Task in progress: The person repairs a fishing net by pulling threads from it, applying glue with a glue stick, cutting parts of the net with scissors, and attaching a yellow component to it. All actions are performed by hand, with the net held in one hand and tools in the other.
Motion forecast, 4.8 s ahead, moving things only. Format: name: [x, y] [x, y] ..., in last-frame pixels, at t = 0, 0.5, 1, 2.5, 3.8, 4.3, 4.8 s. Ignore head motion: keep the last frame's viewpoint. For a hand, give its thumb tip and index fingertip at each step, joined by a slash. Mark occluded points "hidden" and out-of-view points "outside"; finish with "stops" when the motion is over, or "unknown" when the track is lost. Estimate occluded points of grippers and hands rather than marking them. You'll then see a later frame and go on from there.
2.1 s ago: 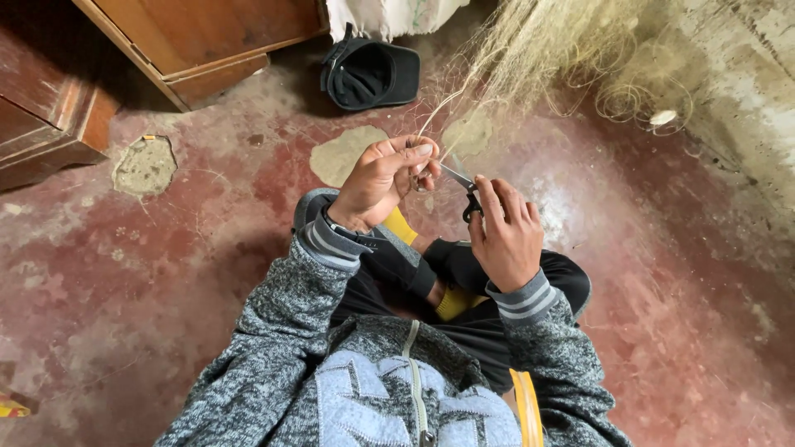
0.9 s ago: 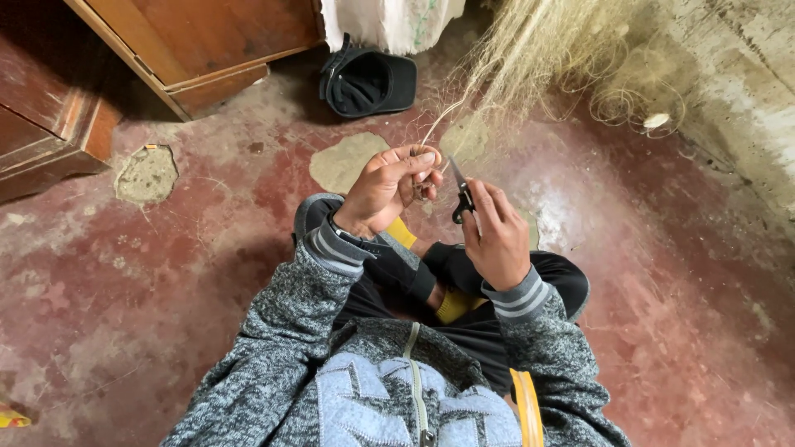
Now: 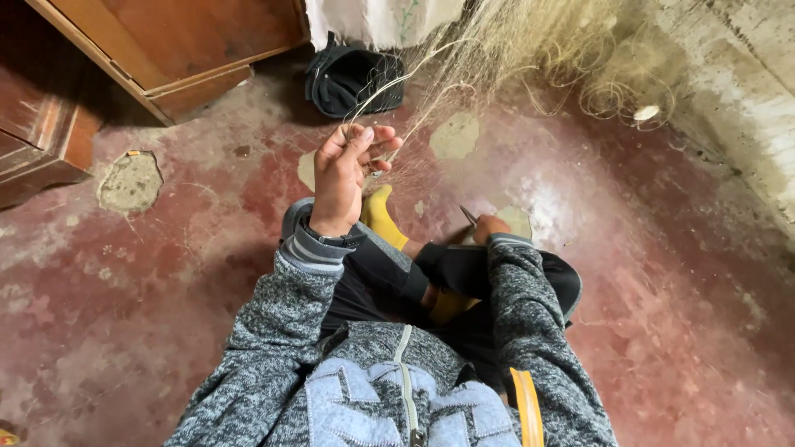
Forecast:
black-handled scissors: [472, 220] [478, 236] stops
pale fishing net: [487, 50] [499, 53] [499, 73] [490, 78] [565, 68] [544, 49] [515, 29]
yellow netting needle: [527, 407] [527, 407] [527, 407] [527, 407] [532, 212] [498, 190] [467, 182]
left hand: [369, 130]/[364, 138] [369, 131]/[368, 146] [381, 141]/[378, 152] [378, 154]/[376, 163] [453, 149]/[457, 158] [477, 140]/[476, 140] [430, 120]/[433, 127]
right hand: [474, 231]/[480, 226] [514, 231]/[479, 213] [441, 445]/[407, 429] [579, 391]/[562, 375] [544, 199]/[523, 200] [495, 182]/[482, 184] [463, 174]/[452, 177]

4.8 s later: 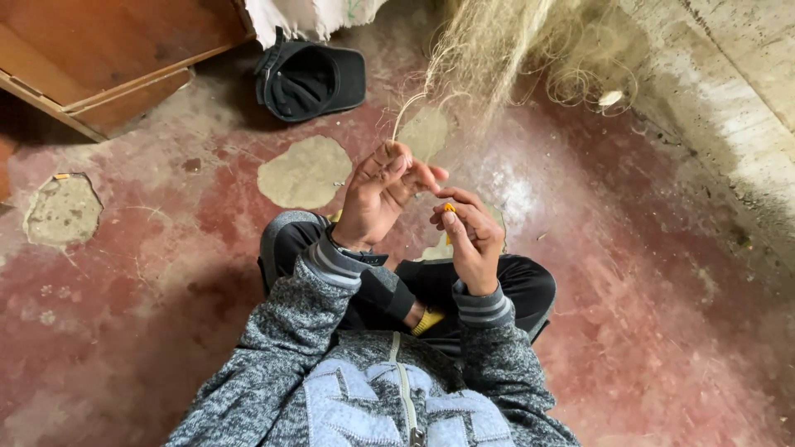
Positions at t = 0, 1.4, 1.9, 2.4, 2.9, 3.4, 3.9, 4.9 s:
pale fishing net: [491, 56] [484, 66] [463, 73] [469, 75] [470, 79] [464, 72] [452, 64] [466, 110]
yellow netting needle: [448, 217] [517, 209] [472, 165] [449, 168] [472, 150] [442, 143] [393, 124] hidden
left hand: [403, 158]/[408, 165] [391, 174]/[379, 169] [388, 178]/[377, 174] [427, 194]/[418, 185] [400, 185]/[397, 178] [393, 194]/[402, 176] [390, 197]/[375, 152] [373, 199]/[379, 204]
right hand: [444, 211]/[432, 212] [527, 198]/[515, 194] [480, 162]/[472, 163] [457, 164]/[445, 160] [482, 144]/[470, 142] [453, 137]/[435, 141] [400, 122]/[386, 121] [717, 46]/[704, 40]

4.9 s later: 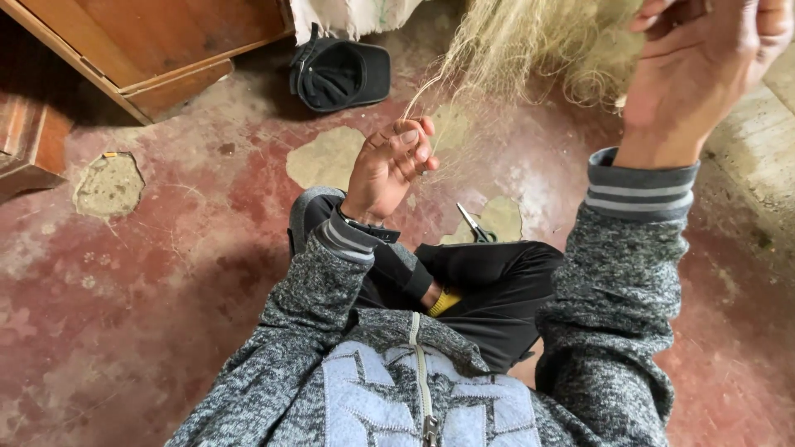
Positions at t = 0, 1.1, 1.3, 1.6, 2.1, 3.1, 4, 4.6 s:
pale fishing net: [503, 50] [495, 42] [504, 47] [502, 47] [512, 53] [519, 55] [518, 60] [512, 58]
yellow netting needle: hidden [505, 97] [476, 106] [489, 117] [514, 132] [513, 148] [522, 150] [518, 158]
left hand: [413, 136]/[417, 141] [385, 127]/[391, 130] [386, 128]/[393, 129] [390, 119]/[394, 124] [396, 112]/[408, 113] [392, 111]/[399, 110] [408, 129]/[414, 131] [411, 141]/[417, 142]
right hand: outside [484, 103]/[476, 87] [445, 111]/[445, 102] [461, 119]/[460, 123] [489, 127]/[489, 131] [487, 145]/[488, 149] [497, 145]/[497, 150] [539, 147]/[496, 148]

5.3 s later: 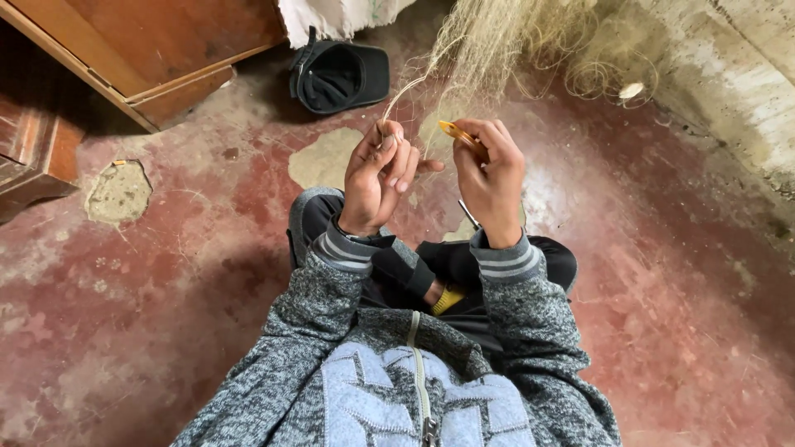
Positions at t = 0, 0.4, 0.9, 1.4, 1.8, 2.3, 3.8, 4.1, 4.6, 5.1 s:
pale fishing net: [487, 47] [495, 42] [502, 44] [495, 47] [499, 45] [489, 44] [515, 28] [527, 36] [529, 39] [514, 42]
yellow netting needle: [461, 135] [449, 128] [445, 124] [455, 122] [457, 114] [452, 129] [427, 220] [372, 211] [456, 148] [468, 147]
left hand: [394, 140]/[399, 141] [393, 139]/[398, 139] [404, 144]/[409, 143] [401, 142]/[409, 141] [403, 143]/[409, 145] [392, 143]/[400, 141] [382, 118]/[384, 121] [411, 131]/[413, 134] stops
right hand: [461, 139]/[452, 125] [451, 135]/[448, 130] [451, 129]/[459, 112] [466, 125]/[466, 115] [465, 115]/[463, 103] [453, 125]/[434, 118] [449, 227]/[424, 207] [394, 215]/[375, 200] [465, 156]/[457, 145] [476, 152]/[475, 123]

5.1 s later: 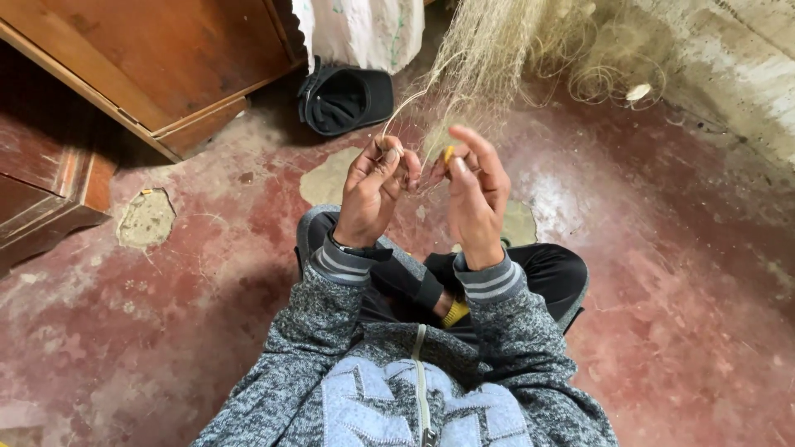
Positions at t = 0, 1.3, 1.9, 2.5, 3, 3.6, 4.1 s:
pale fishing net: [487, 55] [473, 60] [474, 68] stops
yellow netting needle: [448, 156] [451, 189] [449, 214] [440, 230] [430, 247] [429, 258] [454, 251]
left hand: [396, 149]/[398, 152] [399, 147]/[403, 147] [411, 140]/[410, 140] [407, 140]/[410, 142] [411, 144]/[414, 145] [420, 146]/[422, 152] [409, 140]/[414, 145]
right hand: [456, 161]/[454, 133] [429, 186]/[417, 177] [428, 206]/[407, 198] [424, 223]/[404, 214] [418, 241]/[399, 235] [415, 249]/[396, 245] [432, 245]/[415, 236]

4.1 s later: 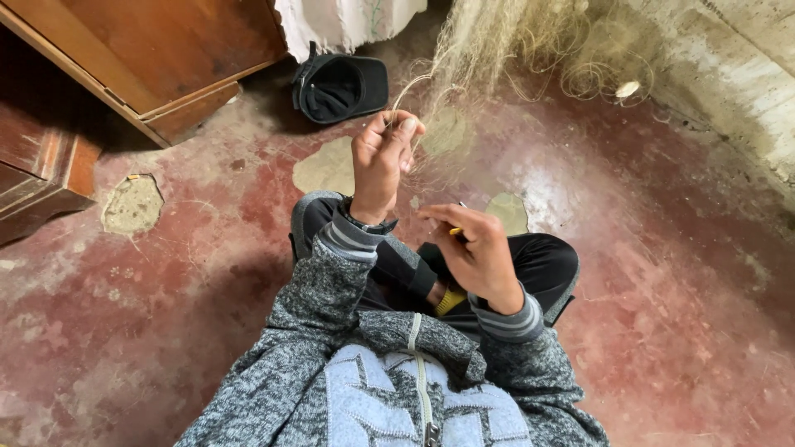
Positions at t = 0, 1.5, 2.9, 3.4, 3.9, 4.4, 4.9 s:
pale fishing net: [478, 47] [480, 44] [455, 51] [478, 5] [481, 18] [488, 24] [481, 14]
yellow netting needle: [455, 231] [467, 219] hidden [458, 75] [443, 85] [443, 82] [461, 77]
left hand: [411, 121]/[416, 126] [438, 131]/[432, 113] [400, 75]/[410, 78] [416, 73]/[426, 85] [427, 87]/[434, 96] [431, 98]/[438, 107] [442, 87]/[447, 104]
right hand: [433, 225]/[416, 216] [440, 212]/[423, 206] outside [480, 76]/[456, 61] [453, 88]/[446, 80] [447, 88]/[436, 69] [464, 74]/[468, 67]

